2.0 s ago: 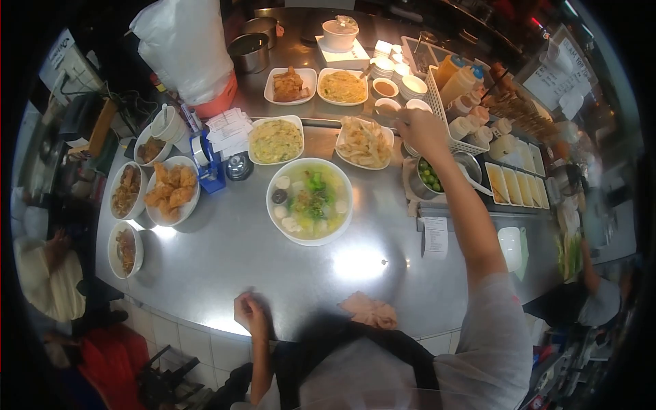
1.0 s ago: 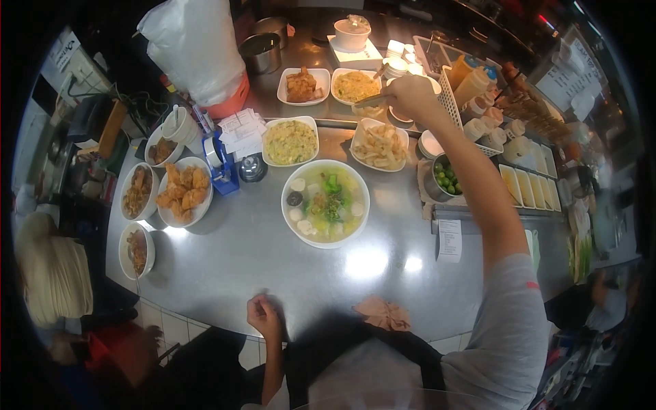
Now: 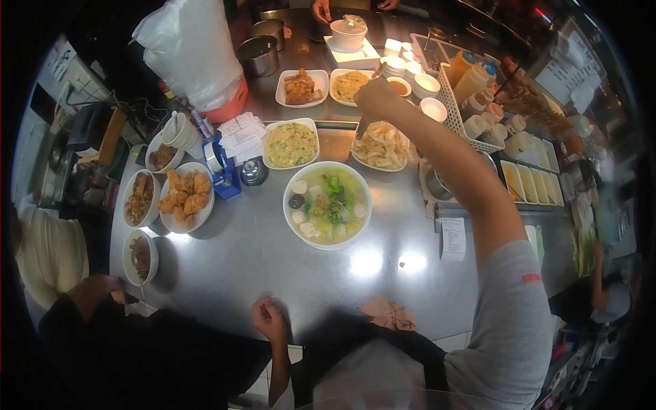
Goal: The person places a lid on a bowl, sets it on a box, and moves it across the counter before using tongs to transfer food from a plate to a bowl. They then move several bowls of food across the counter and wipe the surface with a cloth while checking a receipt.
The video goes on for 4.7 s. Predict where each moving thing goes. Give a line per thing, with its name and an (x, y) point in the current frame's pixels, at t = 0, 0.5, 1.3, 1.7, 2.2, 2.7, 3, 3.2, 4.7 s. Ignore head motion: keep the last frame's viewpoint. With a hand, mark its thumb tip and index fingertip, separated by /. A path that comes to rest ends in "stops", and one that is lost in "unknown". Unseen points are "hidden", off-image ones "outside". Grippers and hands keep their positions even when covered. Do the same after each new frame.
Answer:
metal tongs: (363, 126) (372, 118) (371, 123) (366, 113) (371, 123) (424, 146) (429, 134) (426, 134) (424, 144)
right hand: (372, 114)/(371, 107) (384, 112)/(388, 101) (374, 106)/(372, 103) (379, 104)/(376, 95) (383, 109)/(380, 99) (441, 144)/(445, 132) (441, 132)/(444, 128) (438, 131)/(442, 128) (440, 145)/(445, 150)

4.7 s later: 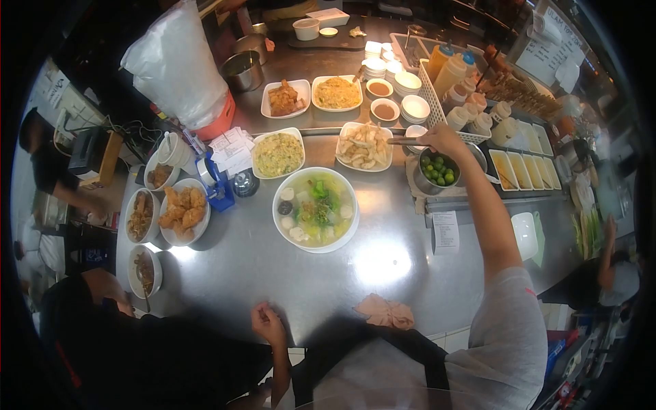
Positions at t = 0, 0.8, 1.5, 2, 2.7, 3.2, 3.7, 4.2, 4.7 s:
metal tongs: (406, 141) (456, 129) (479, 176) stops
printed order receipt: (446, 232) (446, 232) (446, 232) (447, 235) (451, 254) stops
left hand: (265, 306)/(267, 305) (267, 307)/(269, 305) (383, 316)/(383, 310) (415, 290)/(419, 269) (452, 282)/(450, 260) (452, 281)/(447, 255) stops
right hand: (421, 141)/(427, 145) (468, 133)/(476, 137) (395, 315)/(395, 313) (457, 269)/(455, 261) (439, 312)/(438, 310) (462, 272)/(460, 269) (452, 271)/(449, 269) (466, 276)/(463, 270) (459, 276)/(456, 271)

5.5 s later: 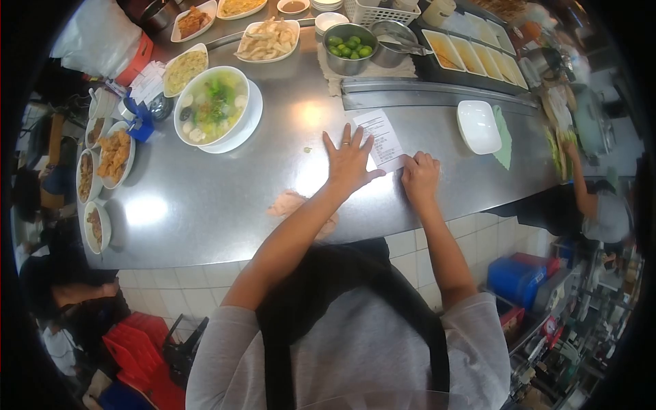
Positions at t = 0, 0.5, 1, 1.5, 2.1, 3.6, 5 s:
peach wiping cloth: (292, 206) (292, 206) (292, 206) (292, 206) (292, 206) (317, 106) (237, 276)
printed order receipt: (380, 139) (380, 139) (379, 139) (381, 141) (374, 137) (386, 112) (386, 112)
right hand: (408, 165)/(404, 159) (431, 155)/(428, 149) (398, 160)/(394, 155) (433, 142)/(434, 137) (390, 137)/(401, 124) (319, 126)/(326, 112) (213, 299)/(220, 299)

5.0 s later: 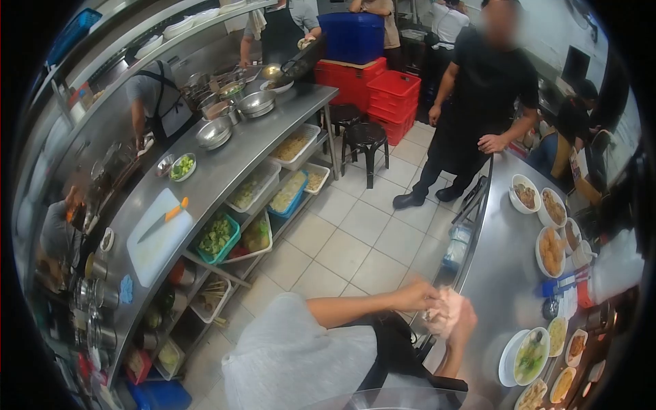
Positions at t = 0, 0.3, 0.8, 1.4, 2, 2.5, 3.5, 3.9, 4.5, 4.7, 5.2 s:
peach wiping cloth: (442, 312) (450, 372) stops
white plate of greenish omelette: (557, 336) (557, 336) (557, 336) (555, 338) (547, 365) stops
left hand: (433, 308)/(434, 303) (366, 298)/(371, 288) (460, 293)/(465, 286) (554, 323)/(549, 329) (551, 347)/(544, 351) (511, 312)/(510, 314) (298, 294)/(293, 289) (294, 341)/(295, 344) (297, 306)/(293, 308) (315, 292)/(313, 295) outside
right hand: (462, 302)/(453, 301) (493, 339)/(514, 333) (479, 400)/(481, 398) (502, 405)/(502, 405) outside (498, 388)/(497, 392) (427, 313)/(425, 308) (398, 286)/(396, 279) (406, 282)/(406, 276) (381, 289)/(380, 287) (188, 308)/(190, 308)

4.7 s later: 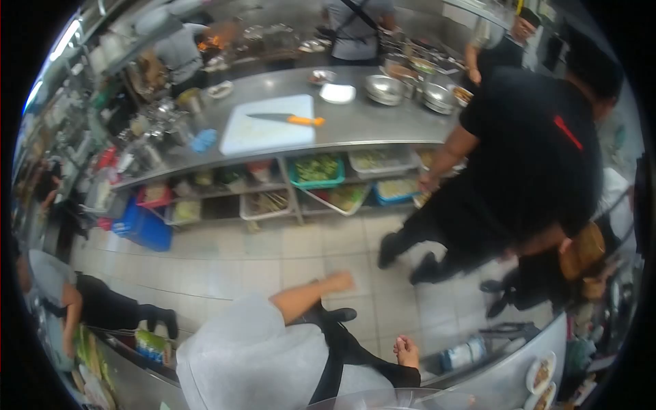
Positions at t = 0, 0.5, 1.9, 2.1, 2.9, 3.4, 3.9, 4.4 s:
white square plate of braised eggplant: (219, 90) (219, 90) hidden (140, 135) (128, 262) outside outside outside
left hand: (352, 287)/(347, 286) (185, 292)/(187, 295) unknown
right hand: (398, 338)/(399, 335) (245, 207)/(246, 207) unknown

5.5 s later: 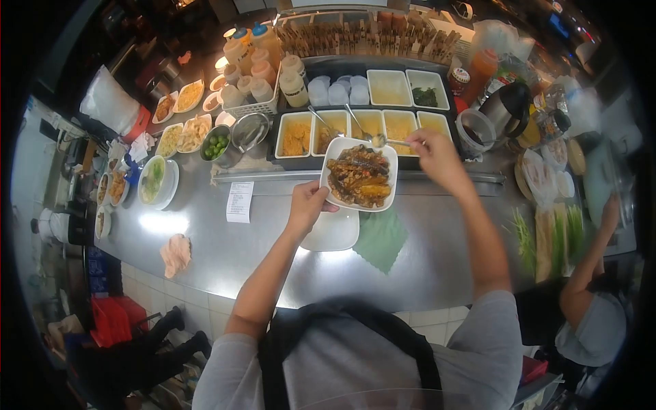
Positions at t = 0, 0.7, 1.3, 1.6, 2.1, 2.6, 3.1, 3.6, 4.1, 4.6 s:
peach wiping cloth: (175, 254) (175, 254) (180, 248) (163, 252) (181, 274) (202, 239) (196, 238) (199, 235) (209, 235) (188, 222)
white square plate of braised eggplant: (360, 175) (342, 181) (148, 274) (147, 260) (145, 253) (163, 249) (171, 255) (165, 251) stops
metal garnish spoon: (393, 141) (415, 139) hidden hidden hidden hidden hidden hidden hidden hidden
left hand: (326, 189)/(336, 188) (310, 204)/(320, 196) (148, 297)/(151, 291) (143, 278)/(146, 273) (157, 267)/(155, 258) (154, 231)/(157, 228) (158, 246)/(160, 244) (154, 252)/(156, 251) (153, 258)/(159, 257) (154, 237)/(159, 238)
right hand: (415, 147)/(412, 144) (429, 141)/(431, 141) (184, 249)/(184, 241) (165, 245)/(168, 244) (173, 262)/(175, 262) (179, 219)/(184, 219) (176, 230)/(179, 227) (175, 225)/(176, 220) (206, 232)/(211, 231) (165, 225)/(166, 222)

